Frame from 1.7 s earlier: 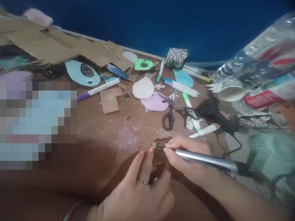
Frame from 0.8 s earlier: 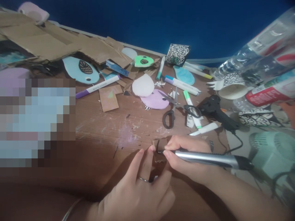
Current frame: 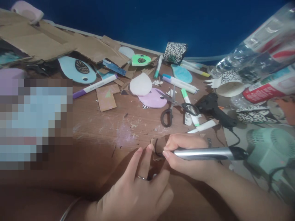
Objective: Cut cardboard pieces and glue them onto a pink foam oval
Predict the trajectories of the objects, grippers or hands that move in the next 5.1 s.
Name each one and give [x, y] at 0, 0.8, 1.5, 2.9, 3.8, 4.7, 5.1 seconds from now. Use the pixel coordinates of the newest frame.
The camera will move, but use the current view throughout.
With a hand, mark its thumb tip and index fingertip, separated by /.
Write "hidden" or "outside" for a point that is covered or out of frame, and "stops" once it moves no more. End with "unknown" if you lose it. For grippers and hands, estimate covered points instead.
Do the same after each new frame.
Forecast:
silver and black marker: [203, 154] [203, 149] [218, 131] [204, 145] [209, 146] [208, 148] [212, 143]
right hand: [165, 152]/[172, 159] [167, 152]/[175, 160] [186, 130]/[198, 143] [169, 138]/[175, 147] [173, 141]/[180, 151] [173, 146]/[182, 157] [175, 146]/[184, 156]

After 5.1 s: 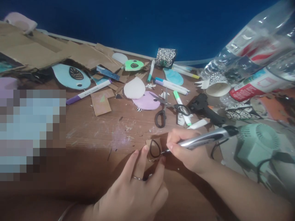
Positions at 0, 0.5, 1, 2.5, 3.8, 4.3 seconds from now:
silver and black marker: [201, 141] [200, 145] [198, 155] [198, 154] stops
right hand: [168, 146]/[177, 155] [168, 146]/[176, 157] [164, 149]/[167, 157] [163, 147]/[170, 159] [160, 148]/[165, 156] [162, 145]/[167, 156]

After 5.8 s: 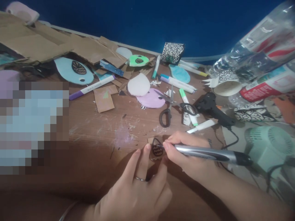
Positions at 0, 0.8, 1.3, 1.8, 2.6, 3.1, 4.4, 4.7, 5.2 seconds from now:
silver and black marker: [204, 153] [203, 147] [203, 148] [205, 146] [220, 133] [221, 132] [173, 164] [199, 151] [202, 141]
small cardboard piece with leaf drawing: [157, 148] [157, 148] [157, 149] [157, 149] [158, 146] [161, 146] [157, 140] [159, 141] [159, 142]
black marker cap: hidden hidden hidden hidden [164, 163] [152, 135] [147, 132] stops
left hand: [164, 206]/[162, 182] [163, 205]/[162, 181] [163, 203]/[164, 182] [164, 204]/[163, 183] [159, 171]/[160, 153] [154, 154]/[156, 138] [149, 148]/[155, 136] [148, 146]/[154, 133] [149, 148]/[153, 134]
right hand: [165, 143]/[169, 152] [165, 140]/[167, 144] [166, 142]/[168, 148] [169, 139]/[173, 149] [192, 123]/[193, 133] [201, 118]/[195, 128] [161, 151]/[158, 133] [177, 136]/[176, 117] [172, 134]/[171, 135]

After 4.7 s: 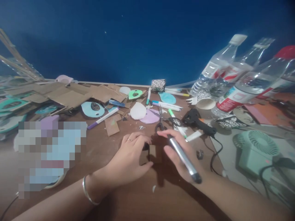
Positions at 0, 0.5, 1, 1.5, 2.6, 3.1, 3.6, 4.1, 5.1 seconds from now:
silver and black marker: [183, 157] [186, 149] [181, 149] [180, 150] [180, 151] [192, 142] [182, 145] [182, 146] [189, 145]
right hand: [166, 148]/[163, 133] [163, 147]/[164, 148] [161, 144]/[170, 153] [160, 145]/[170, 154] [160, 152]/[170, 159] [169, 143]/[178, 154] [160, 143]/[170, 152] [162, 142]/[173, 151] [167, 145]/[178, 152]

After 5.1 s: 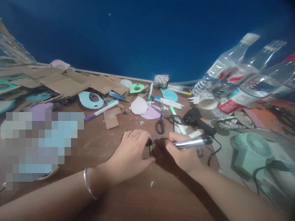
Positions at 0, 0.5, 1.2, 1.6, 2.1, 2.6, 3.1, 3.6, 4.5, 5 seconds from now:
silver and black marker: [190, 143] [188, 143] [185, 146] [189, 143] [185, 147] [185, 146] [185, 146] [191, 144] [189, 144] [184, 146]
right hand: [167, 141]/[179, 149] [167, 143]/[178, 151] [164, 147]/[175, 155] [168, 144]/[179, 152] [163, 146]/[174, 154] [164, 145]/[176, 153] [163, 144]/[174, 152] [168, 141]/[179, 151] [167, 142]/[179, 152] [161, 144]/[168, 152]

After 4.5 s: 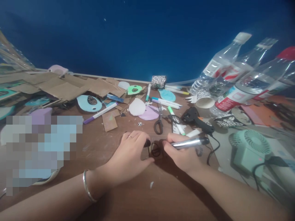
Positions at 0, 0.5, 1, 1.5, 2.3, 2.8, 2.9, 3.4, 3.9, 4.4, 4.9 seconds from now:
silver and black marker: [186, 144] [181, 146] [189, 143] [182, 143] [191, 140] [192, 148] [183, 150] [159, 132] [123, 109] stops
small cardboard piece with leaf drawing: [155, 150] [155, 150] [156, 150] [156, 150] [156, 150] [157, 151] [157, 151] [158, 151] [159, 151] [163, 121] [154, 126]
black marker cap: [147, 143] [147, 143] [147, 143] [147, 143] [147, 143] [151, 144] [155, 150] [140, 143] hidden hidden hidden
left hand: [149, 158]/[149, 146] [149, 156]/[149, 146] [149, 158]/[149, 146] [150, 157]/[149, 147] [151, 158]/[149, 147] [149, 146]/[153, 143] [153, 155]/[157, 151] [143, 143]/[147, 140] [132, 127]/[126, 107] [155, 122]/[161, 126] [149, 124]/[156, 123]
right hand: [166, 142]/[177, 152] [159, 144]/[167, 152] [167, 141]/[178, 150] [160, 141]/[168, 149] [172, 133]/[171, 144] [179, 144]/[168, 143] [179, 146]/[161, 143] [150, 183]/[147, 142] [150, 169]/[152, 142] [167, 134]/[174, 113] [162, 134]/[165, 117]

